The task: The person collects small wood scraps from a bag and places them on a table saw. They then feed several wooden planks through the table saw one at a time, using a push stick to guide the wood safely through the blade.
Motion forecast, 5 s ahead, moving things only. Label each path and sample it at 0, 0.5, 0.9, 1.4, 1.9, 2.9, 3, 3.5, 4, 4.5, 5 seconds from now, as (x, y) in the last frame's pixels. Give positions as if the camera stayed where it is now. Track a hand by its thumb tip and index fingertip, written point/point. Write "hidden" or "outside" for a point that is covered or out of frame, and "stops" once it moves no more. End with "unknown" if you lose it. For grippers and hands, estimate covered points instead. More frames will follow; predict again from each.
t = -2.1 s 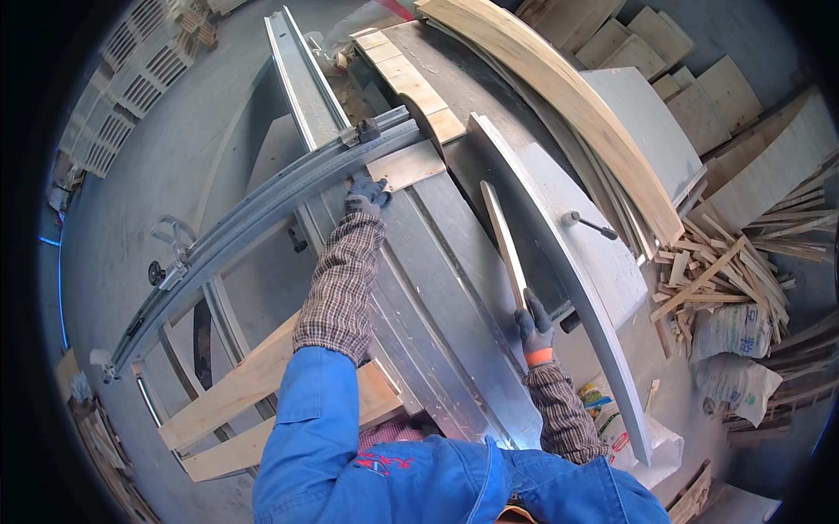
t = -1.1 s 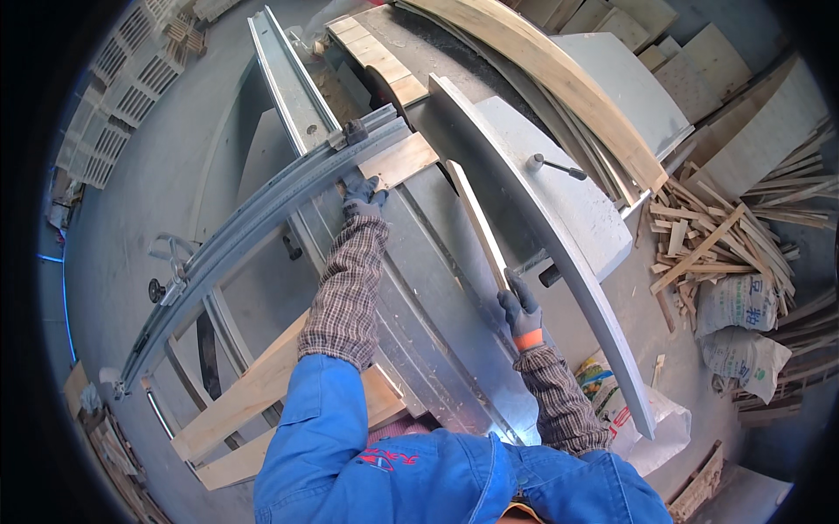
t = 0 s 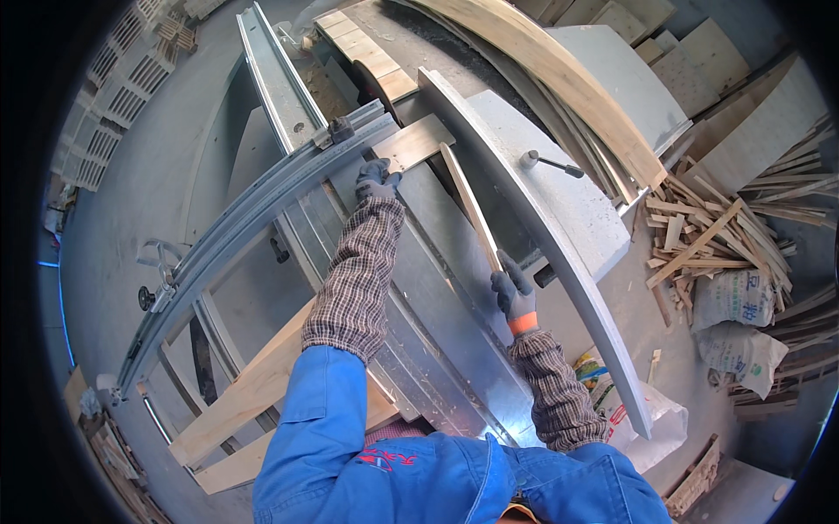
narrow wooden push stick: (471, 207) (477, 202) (474, 198) (466, 189) (457, 158) (489, 305) (484, 310) (484, 310) (484, 310) (487, 308) (495, 306)
short wooden board piece: (412, 144) (421, 138) (415, 135) (405, 131) (394, 133) (360, 174) (392, 191) (512, 374) (659, 455) hidden hidden
long wooden plank: (246, 385) (246, 385) (246, 385) (246, 385) (246, 385) (246, 385) (246, 385) (246, 385) (246, 385) (233, 348) (250, 328)
metal sliding saw table with crosscut fence: (433, 291) (433, 291) (425, 270) (418, 249) (413, 241) (421, 332) stops
left hand: (400, 175)/(388, 164) (402, 169)/(399, 155) (399, 160)/(396, 153) (395, 151)/(390, 145) (386, 150)/(381, 142) (361, 195)/(341, 170) (381, 214)/(366, 185) (483, 386)/(507, 351) (417, 371)/(425, 347) (312, 356)/(288, 326) (252, 379)/(223, 341)
right hand: (497, 277)/(499, 258) (499, 269)/(502, 250) (497, 259)/(501, 241) (485, 245)/(490, 228) (473, 208)/(477, 195) (511, 368)/(529, 343) (508, 354)/(522, 333) (547, 388)/(539, 382) (617, 416)/(612, 411) (495, 382)/(522, 359) (509, 375)/(531, 357)

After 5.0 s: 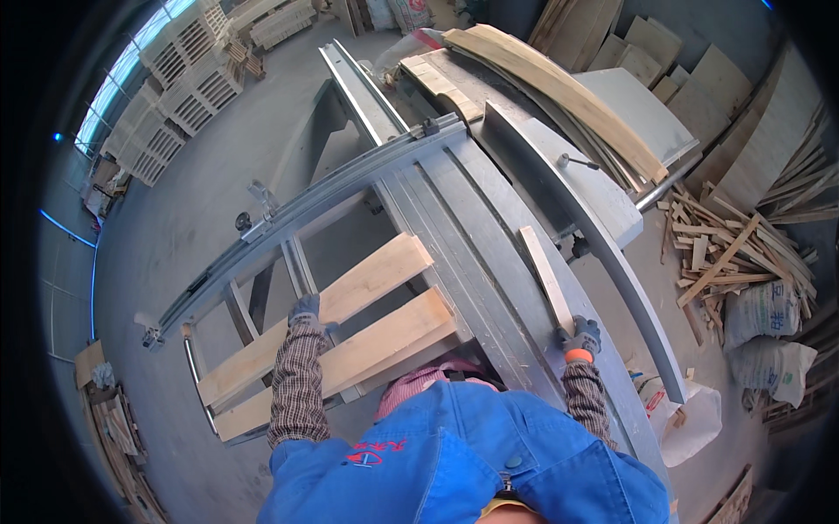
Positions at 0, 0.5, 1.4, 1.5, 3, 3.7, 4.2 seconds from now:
narrow wooden push stick: (547, 279) (552, 279) (528, 253) (528, 253) (528, 253) (526, 275) (525, 277)
long wooden plank: (317, 312) (321, 317) (352, 297) (352, 295) (357, 293) (378, 237) (382, 219)
left hand: (335, 328)/(313, 294) (330, 330)/(311, 287) (363, 313)/(356, 262) (362, 316)/(356, 264) (370, 313)/(364, 261) (415, 230)/(407, 192) (426, 202)/(417, 170)
right hand: (559, 332)/(576, 319) (566, 329)/(578, 325) (546, 262)/(541, 255) (542, 243)/(530, 242) (511, 252)/(507, 247) (539, 324)/(555, 305) (543, 323)/(558, 311)

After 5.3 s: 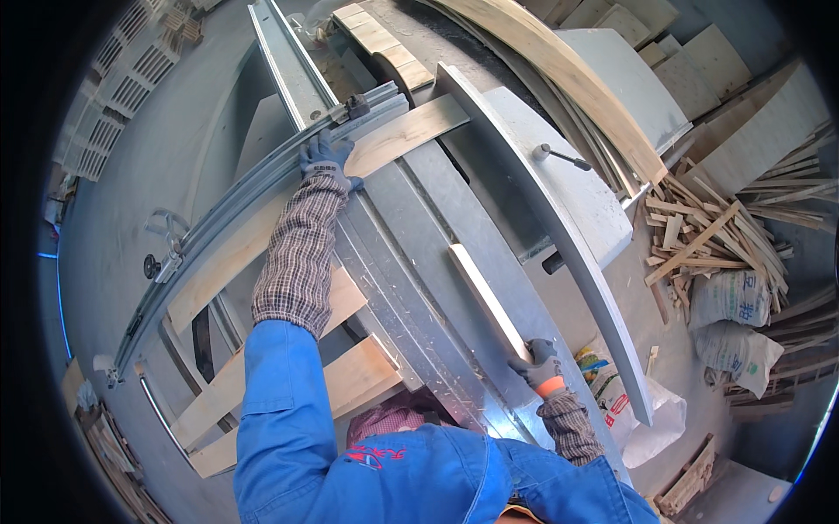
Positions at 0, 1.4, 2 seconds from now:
narrow wooden push stick: (490, 301) (460, 150) (506, 269)
long wooden plank: (302, 191) (280, 203) (284, 207)
right hand: (510, 361)/(524, 347) (483, 194)/(482, 180) (546, 331)/(548, 303)

